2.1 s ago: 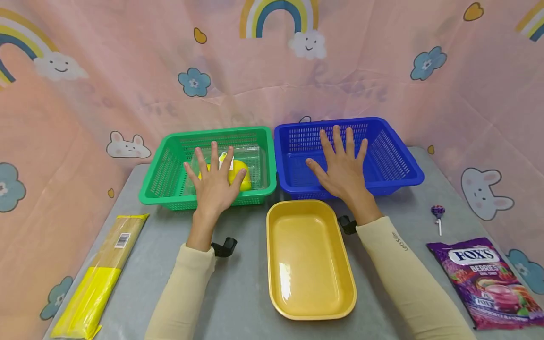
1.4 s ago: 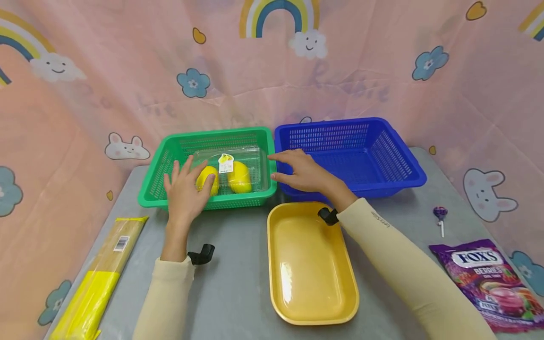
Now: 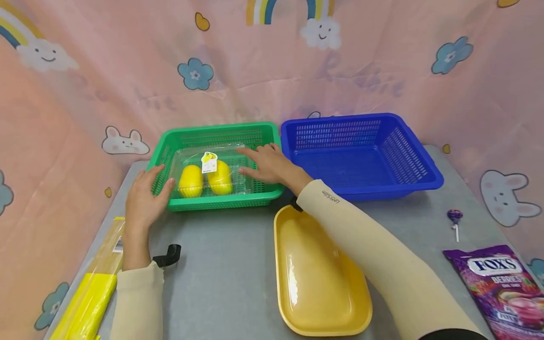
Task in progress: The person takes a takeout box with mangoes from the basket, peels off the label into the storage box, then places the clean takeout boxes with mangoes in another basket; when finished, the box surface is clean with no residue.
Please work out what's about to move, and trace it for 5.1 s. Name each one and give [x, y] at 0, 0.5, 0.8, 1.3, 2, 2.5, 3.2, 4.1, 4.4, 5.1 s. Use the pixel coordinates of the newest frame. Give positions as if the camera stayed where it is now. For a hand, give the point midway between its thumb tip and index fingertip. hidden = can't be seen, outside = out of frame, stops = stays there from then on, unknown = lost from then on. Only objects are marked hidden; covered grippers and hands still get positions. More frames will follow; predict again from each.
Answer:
clear plastic takeout box with mangoes: [211, 171] [211, 171] [210, 170] [213, 163] [224, 147] [224, 174] [218, 256] stops
white and yellow label sticker: [209, 162] [209, 162] [207, 161] [209, 156] [220, 139] [221, 161] [213, 241] [217, 239] stops
right hand: [246, 161] [245, 166] [245, 166] [248, 159] [263, 146] [276, 171] [270, 247] [265, 243] [268, 243] [273, 240]

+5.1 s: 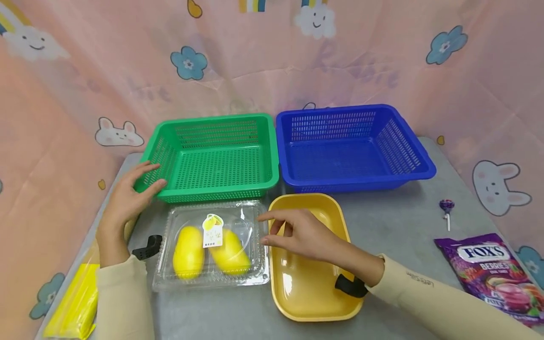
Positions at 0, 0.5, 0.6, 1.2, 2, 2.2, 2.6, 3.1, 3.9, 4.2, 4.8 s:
white and yellow label sticker: [212, 230] [212, 230] [212, 230] [212, 230] [212, 230] [212, 230] [215, 233] [216, 234] [214, 236] [214, 236] [224, 234]
left hand: [171, 172] [172, 181] [184, 189] [203, 221] stops
right hand: [267, 231] [279, 226] [279, 225] [269, 224] [222, 224] [220, 222] [222, 220] [223, 221] [222, 223] [222, 222] [230, 215]

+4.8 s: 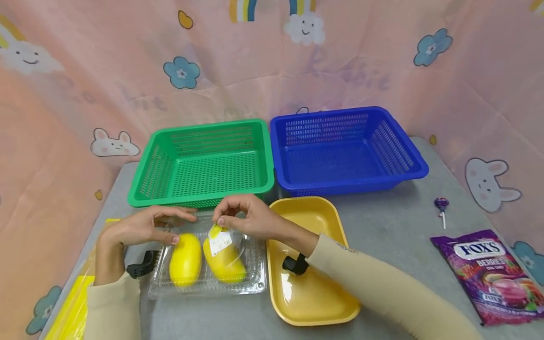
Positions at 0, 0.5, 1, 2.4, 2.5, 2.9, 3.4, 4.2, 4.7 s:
white and yellow label sticker: [219, 239] [286, 226] [304, 247] [296, 248] stops
right hand: [225, 220] [291, 218] [305, 233] [302, 248] [301, 248] [300, 244] [339, 199] [399, 163] [406, 163]

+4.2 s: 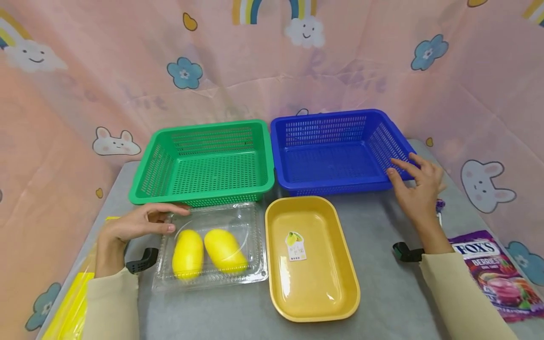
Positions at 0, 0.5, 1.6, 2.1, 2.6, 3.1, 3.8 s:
clear plastic takeout box with mangoes: [212, 246] [212, 249] [205, 259] [197, 255] [196, 244] [213, 222] [287, 155]
left hand: [190, 221] [194, 222] [189, 225] [178, 223] [168, 214] [181, 194] [246, 136]

